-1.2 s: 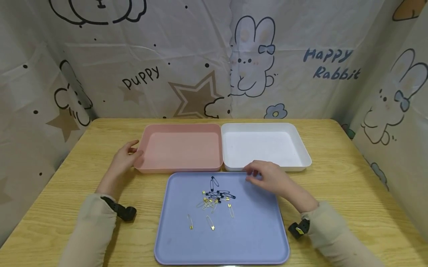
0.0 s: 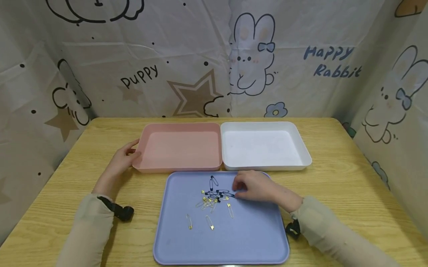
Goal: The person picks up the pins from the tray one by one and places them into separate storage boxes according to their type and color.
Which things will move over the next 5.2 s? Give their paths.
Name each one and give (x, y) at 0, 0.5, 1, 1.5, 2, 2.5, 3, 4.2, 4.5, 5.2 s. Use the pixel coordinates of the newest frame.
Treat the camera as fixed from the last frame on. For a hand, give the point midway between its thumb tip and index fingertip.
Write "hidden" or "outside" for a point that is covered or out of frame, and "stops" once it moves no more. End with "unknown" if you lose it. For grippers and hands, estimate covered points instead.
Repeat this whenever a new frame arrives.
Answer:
black safety pin: (229, 195) (228, 195) (229, 195) (230, 189) (228, 171) (215, 160) (209, 155) (202, 159) stops
right hand: (234, 192) (233, 191) (235, 191) (237, 185) (232, 171) (221, 159) (212, 155) (205, 156) (209, 160) (229, 184)

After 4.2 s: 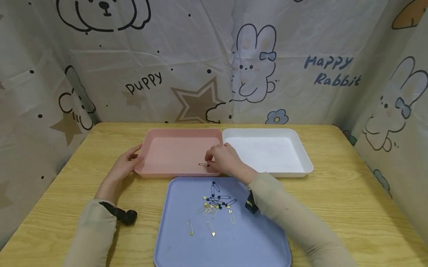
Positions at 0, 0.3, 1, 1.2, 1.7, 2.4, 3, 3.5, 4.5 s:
black safety pin: (231, 202) (231, 202) (231, 202) (231, 202) (229, 202) (226, 200) (218, 186) (210, 177) (206, 160)
right hand: (207, 161) (212, 165) (230, 190) (232, 194) (233, 197) (233, 194) (221, 182) (214, 172) (211, 159)

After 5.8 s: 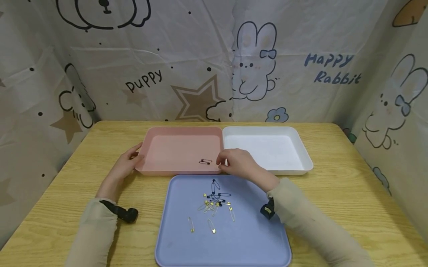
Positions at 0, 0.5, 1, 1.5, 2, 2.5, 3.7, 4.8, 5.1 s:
black safety pin: (225, 194) (225, 194) (225, 194) (224, 194) (223, 197) (222, 196) (211, 169) (205, 160) (203, 159)
right hand: (218, 164) (226, 181) (229, 188) (227, 192) (229, 192) (227, 192) (214, 167) (209, 158) (206, 156)

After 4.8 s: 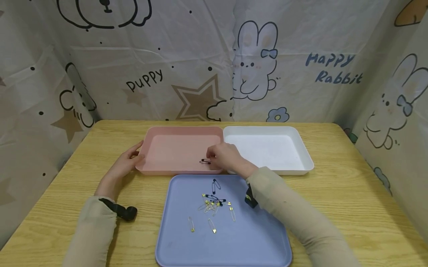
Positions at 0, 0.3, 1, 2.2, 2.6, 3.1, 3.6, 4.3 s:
right hand: (209, 157) (207, 156) (205, 157) (220, 175) (220, 181) (219, 185) (219, 180) (217, 178)

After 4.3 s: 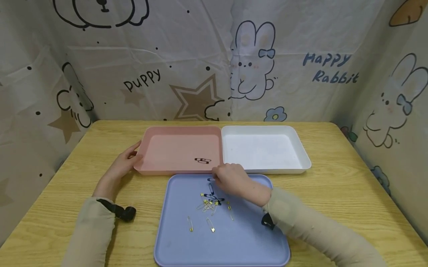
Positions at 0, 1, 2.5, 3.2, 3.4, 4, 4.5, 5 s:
black safety pin: (212, 179) (207, 161) (201, 155) stops
right hand: (215, 177) (210, 159) (204, 152) (207, 153) (209, 154) (211, 166) (214, 173) (213, 182)

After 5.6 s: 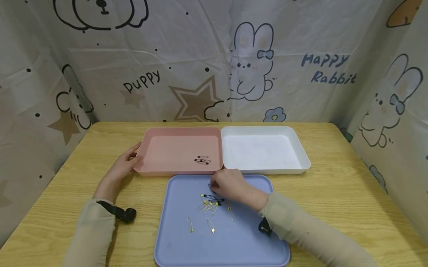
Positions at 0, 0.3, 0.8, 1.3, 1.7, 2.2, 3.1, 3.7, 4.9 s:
black safety pin: (211, 188) (211, 189) (211, 190) (208, 186) (206, 177) (200, 169) (201, 156) stops
right hand: (212, 186) (211, 186) (212, 187) (211, 182) (207, 175) (201, 165) (203, 154) (202, 153) (209, 165)

